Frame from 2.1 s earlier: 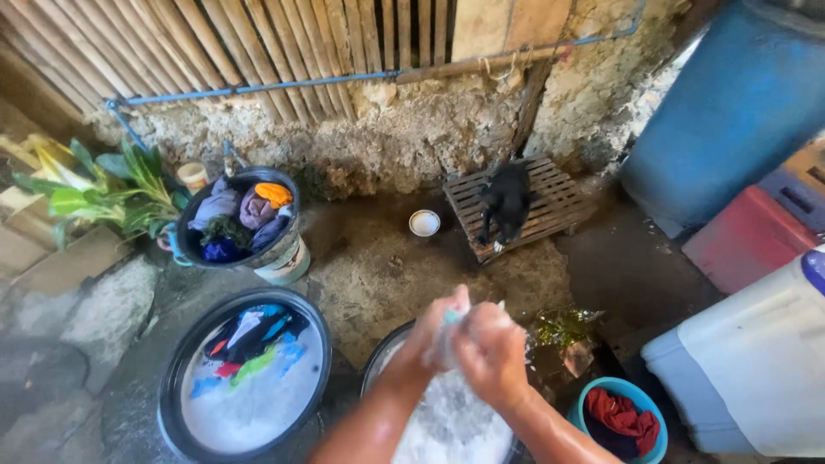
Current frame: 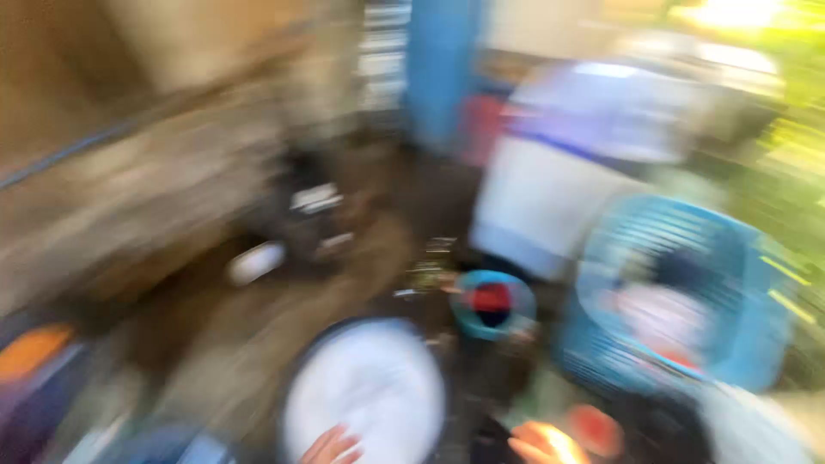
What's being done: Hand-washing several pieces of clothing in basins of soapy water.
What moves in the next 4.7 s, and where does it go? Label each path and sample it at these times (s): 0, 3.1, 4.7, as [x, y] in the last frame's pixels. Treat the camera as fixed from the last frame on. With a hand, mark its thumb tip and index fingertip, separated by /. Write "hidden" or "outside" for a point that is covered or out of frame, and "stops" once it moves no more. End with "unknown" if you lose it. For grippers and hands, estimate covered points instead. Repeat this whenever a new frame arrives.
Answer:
lavender shirt with purple print: [660, 322] outside [416, 165]
left hand: [330, 431]/[347, 420] [806, 176]/[803, 171] [123, 117]/[149, 131]
right hand: [522, 455]/[516, 439] outside unknown

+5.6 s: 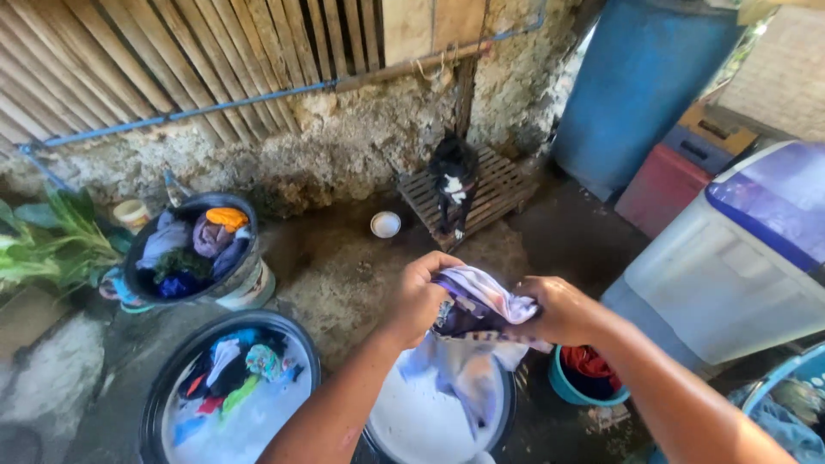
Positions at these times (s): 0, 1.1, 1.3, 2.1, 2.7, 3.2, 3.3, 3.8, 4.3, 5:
lavender shirt with purple print: [470, 322] [450, 369] [455, 379] [446, 428] [440, 365] [447, 399] [444, 406] [438, 339] [457, 327] [444, 363]
left hand: [453, 287]/[464, 268] [412, 377]/[412, 374] [425, 400]/[423, 397] [424, 404]/[421, 398] [404, 380]/[402, 360] [431, 408]/[430, 400] [421, 413]/[420, 404] [389, 352]/[395, 321] [397, 321]/[407, 293] [436, 374]/[427, 362]
right hand: [505, 327]/[504, 295] [492, 359]/[483, 353] [492, 382]/[477, 365] [465, 401]/[460, 400] [492, 372]/[472, 368] [460, 381]/[455, 371] [460, 378]/[459, 371] [496, 359]/[490, 332] [529, 351]/[516, 320] [450, 379]/[455, 360]

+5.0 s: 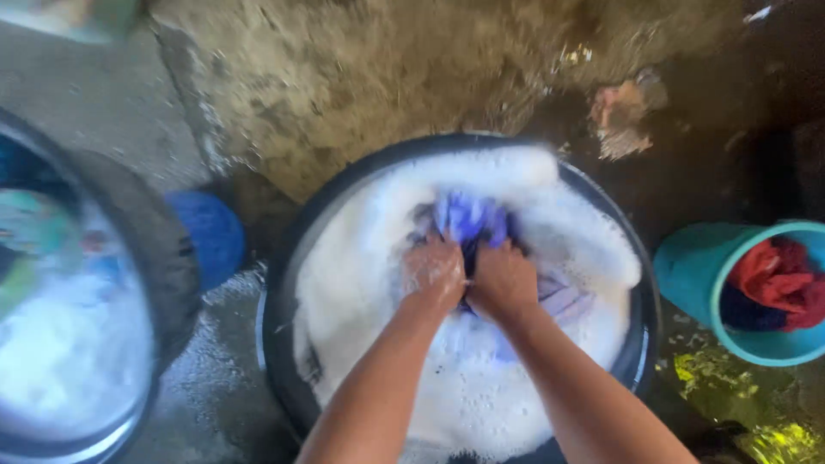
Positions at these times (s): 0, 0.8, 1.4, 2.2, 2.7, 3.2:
lavender shirt with purple print: [474, 245] [543, 381] hidden hidden hidden hidden
left hand: [453, 267]/[441, 235] [369, 382]/[405, 349] unknown
right hand: [478, 280]/[499, 241] [684, 449]/[681, 339] unknown

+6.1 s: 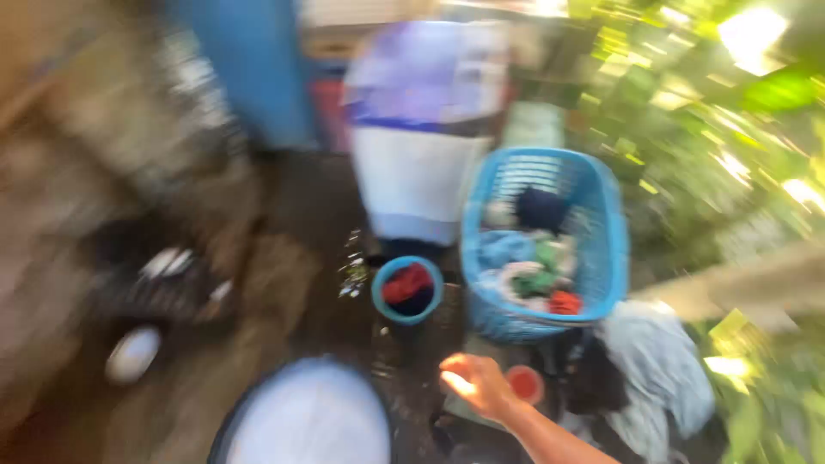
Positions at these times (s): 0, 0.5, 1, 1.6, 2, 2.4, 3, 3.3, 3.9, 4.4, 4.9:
green cloth: [536, 276] [568, 239] [644, 157] [443, 269] [297, 390] [309, 374] [306, 368] [275, 357] [329, 391] [244, 337] [304, 308]
right hand: [449, 374]/[448, 365] [565, 247]/[579, 247] [667, 165]/[660, 158] [445, 266]/[447, 239] [336, 371]/[335, 351] [347, 370]/[341, 360] [338, 357]/[337, 355] [321, 332]/[320, 330] [347, 382]/[342, 383] [283, 327]/[279, 326] [319, 303]/[315, 319]

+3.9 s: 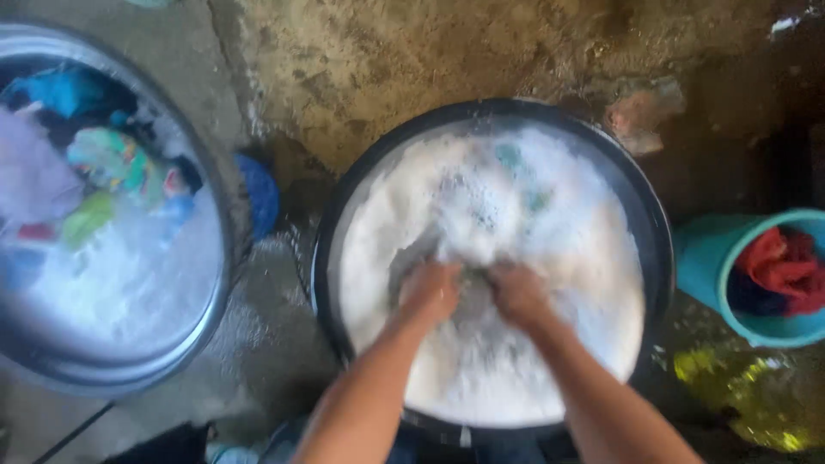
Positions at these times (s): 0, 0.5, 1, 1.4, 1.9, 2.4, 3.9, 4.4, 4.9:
green cloth: [474, 281] hidden hidden hidden hidden hidden outside hidden hidden
left hand: [455, 284]/[453, 271] outside/[695, 445] unknown

